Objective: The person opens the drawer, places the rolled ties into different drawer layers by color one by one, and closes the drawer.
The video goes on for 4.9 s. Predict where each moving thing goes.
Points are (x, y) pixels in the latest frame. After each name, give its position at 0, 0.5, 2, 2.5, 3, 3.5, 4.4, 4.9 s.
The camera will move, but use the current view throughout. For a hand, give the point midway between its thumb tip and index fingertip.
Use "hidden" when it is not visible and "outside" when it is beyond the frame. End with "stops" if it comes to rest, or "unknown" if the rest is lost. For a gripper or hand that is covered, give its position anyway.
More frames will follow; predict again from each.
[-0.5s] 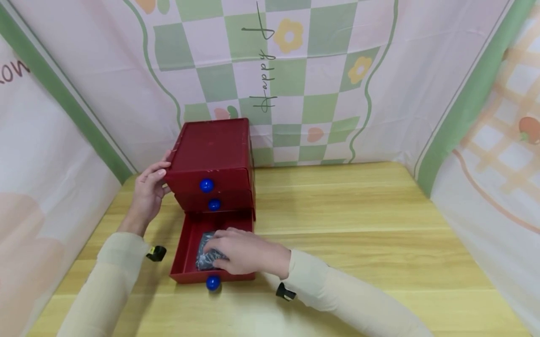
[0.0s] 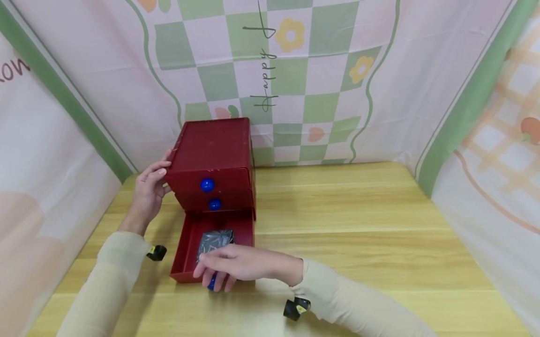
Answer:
dark gray patterned rolled tie: (215, 249) (215, 249) (215, 249) (215, 249) (215, 249) (215, 245) (217, 232) (218, 228)
red drawer with blue knob: (214, 253) (214, 253) (215, 252) (215, 252) (215, 252) (215, 247) (217, 238) (217, 235)
right hand: (211, 269) (214, 288) (217, 286) (218, 288) (217, 288) (217, 280) (222, 264) (221, 258)

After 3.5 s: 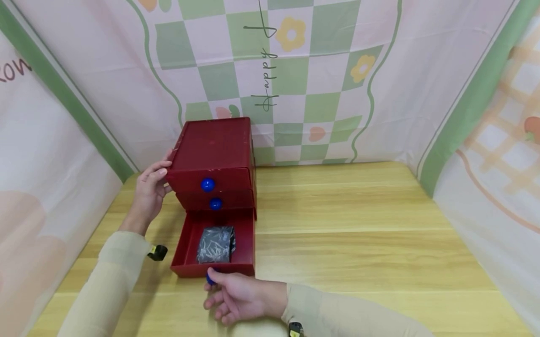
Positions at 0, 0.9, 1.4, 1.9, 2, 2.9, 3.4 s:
dark gray patterned rolled tie: (216, 244) (218, 232) (218, 227) (220, 219) (219, 218) (220, 213) hidden
red drawer with blue knob: (215, 247) (218, 238) (218, 235) (221, 228) (220, 227) (220, 220) (221, 216)
right hand: (218, 280) (222, 263) (222, 257) (227, 245) (227, 244) (227, 231) (228, 224)

